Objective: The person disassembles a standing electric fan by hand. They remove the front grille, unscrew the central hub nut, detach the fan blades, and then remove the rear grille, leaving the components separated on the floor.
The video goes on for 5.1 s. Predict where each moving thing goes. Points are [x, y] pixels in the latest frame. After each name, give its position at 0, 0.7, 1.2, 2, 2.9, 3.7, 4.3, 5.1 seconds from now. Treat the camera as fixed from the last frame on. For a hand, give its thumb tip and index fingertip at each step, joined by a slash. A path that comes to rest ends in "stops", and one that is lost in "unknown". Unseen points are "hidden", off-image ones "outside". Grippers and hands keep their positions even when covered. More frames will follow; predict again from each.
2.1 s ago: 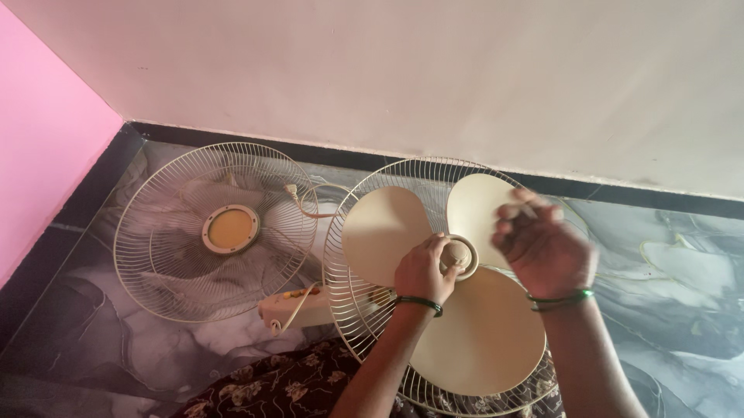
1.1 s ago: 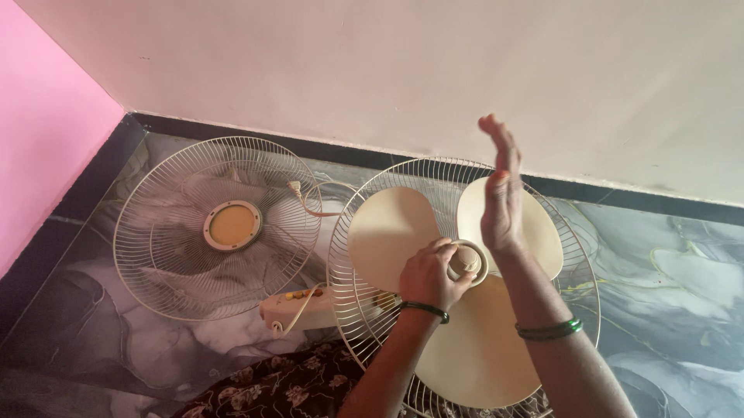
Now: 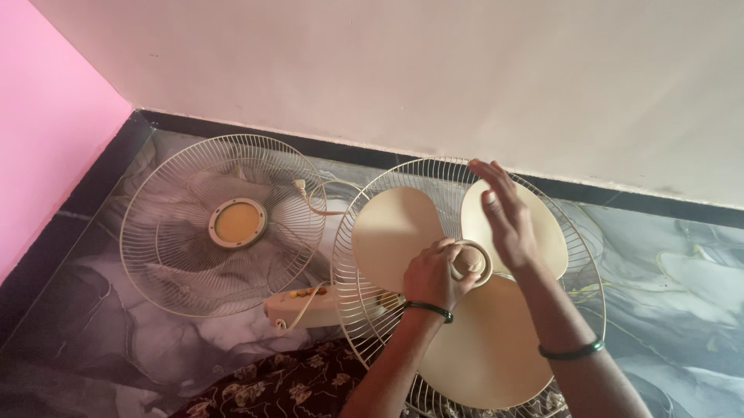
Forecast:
right hand: [487, 191]/[480, 162] [468, 198]/[470, 145] [460, 199]/[462, 160] [484, 273]/[465, 265] [477, 278]/[468, 259] [476, 278]/[462, 256] [472, 273]/[466, 253] [484, 183]/[477, 147]

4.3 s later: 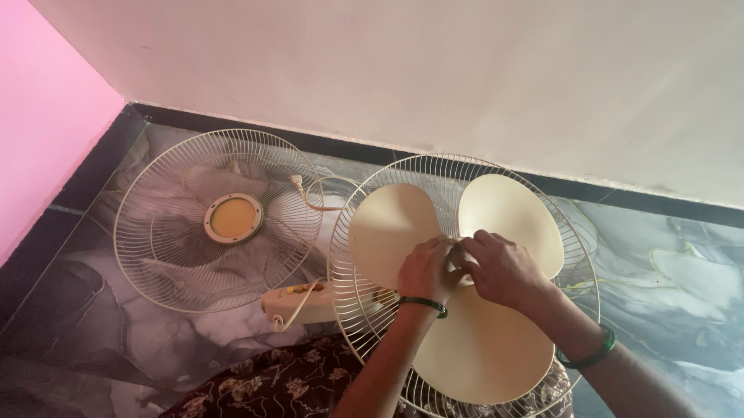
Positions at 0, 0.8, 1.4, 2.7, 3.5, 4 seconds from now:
left hand: [467, 268]/[457, 246] [470, 270]/[461, 246] [471, 277]/[459, 246] [475, 277]/[463, 246] [477, 288]/[461, 239] [478, 287]/[463, 243]
right hand: [468, 269]/[463, 250] [481, 179]/[475, 143] [486, 191]/[506, 127] [477, 261]/[472, 247] [475, 277]/[463, 265] [472, 273]/[462, 256]

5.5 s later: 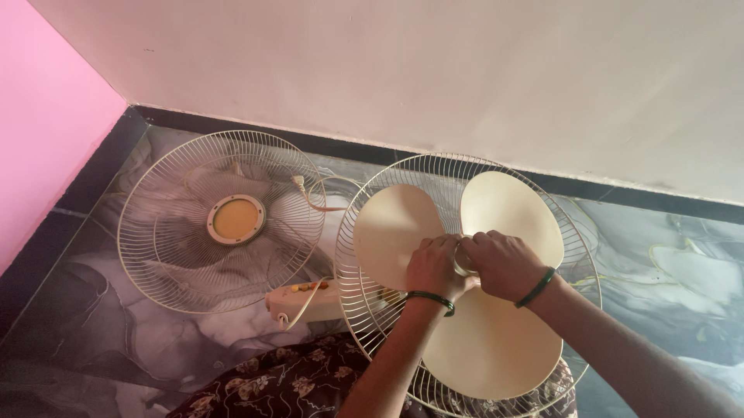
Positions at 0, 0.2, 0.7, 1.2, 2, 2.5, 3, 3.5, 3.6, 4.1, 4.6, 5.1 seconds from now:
right hand: [477, 268]/[469, 249] [474, 266]/[474, 259] [468, 259]/[477, 252] [474, 266]/[464, 254] [480, 273]/[458, 266] [472, 265]/[468, 258] [474, 265]/[470, 255] [472, 261]/[470, 255] [473, 267]/[466, 258] [476, 271]/[461, 262] [472, 268]/[459, 261] [471, 267]/[464, 256]

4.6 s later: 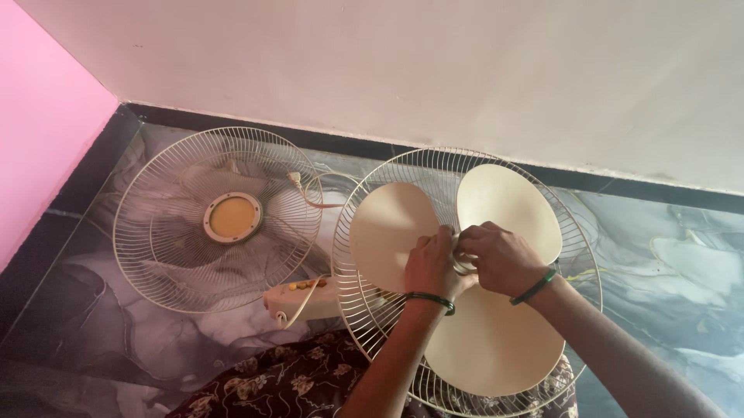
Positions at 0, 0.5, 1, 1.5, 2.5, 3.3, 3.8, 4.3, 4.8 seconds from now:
right hand: [471, 265]/[459, 257] [470, 263]/[463, 252] [474, 263]/[471, 251] [468, 261]/[456, 254] [472, 262]/[471, 248] [469, 269]/[460, 242] [469, 265]/[469, 251] [470, 265]/[465, 254] [472, 263]/[462, 253]

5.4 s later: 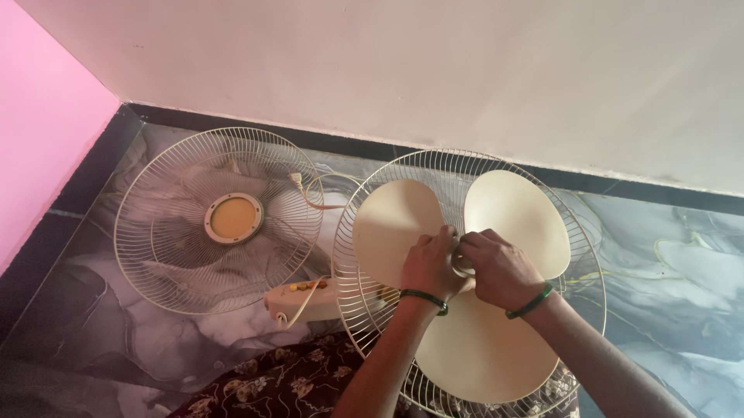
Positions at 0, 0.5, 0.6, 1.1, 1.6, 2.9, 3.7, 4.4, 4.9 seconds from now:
wire front fan grille with yellow center: [228, 219] [228, 219] [228, 219] [228, 219] [228, 219] [228, 219] [228, 219] [206, 211] [150, 211]
left hand: [472, 277]/[455, 240] [473, 276]/[456, 239] [471, 272]/[454, 239] [472, 273]/[455, 236] [471, 278]/[456, 236] [399, 262]/[378, 224] [178, 274]/[140, 310] [149, 267]/[147, 276] [77, 244]/[56, 252]
right hand: [475, 271]/[460, 257] [476, 269]/[463, 254] [476, 268]/[466, 253] [474, 267]/[465, 254] [472, 265]/[463, 251] [464, 291]/[471, 248] [267, 249]/[268, 228] [266, 272]/[263, 253] [187, 292]/[175, 274]

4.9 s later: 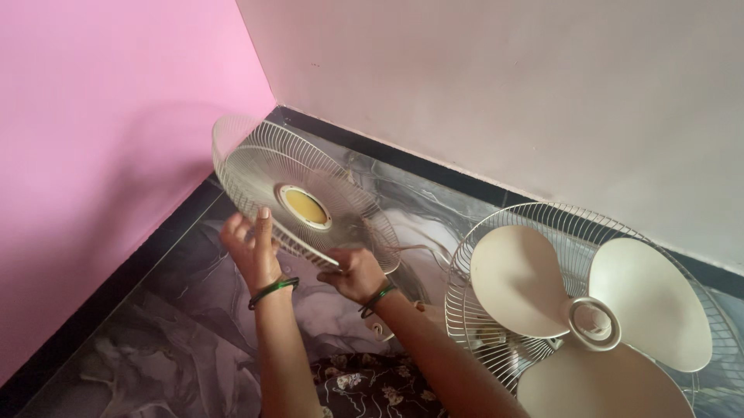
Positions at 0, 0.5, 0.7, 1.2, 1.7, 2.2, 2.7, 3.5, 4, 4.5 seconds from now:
wire front fan grille with yellow center: [303, 202] [350, 185] [364, 181] [522, 234] [621, 313] [605, 323] [598, 323] [592, 326] stops
left hand: [264, 215]/[239, 217] [279, 246]/[266, 246] [263, 253]/[278, 250] [341, 252]/[360, 236] [446, 277]/[441, 256] [475, 291]/[449, 260] [471, 288]/[447, 261] [474, 293]/[444, 267] [475, 292]/[445, 267] [470, 290]/[438, 264]
right hand: [321, 279]/[316, 261] [386, 210]/[382, 187] [447, 218]/[435, 185] outside/[742, 301] outside outside outside outside/[741, 411] outside/[738, 408] outside/[738, 408]

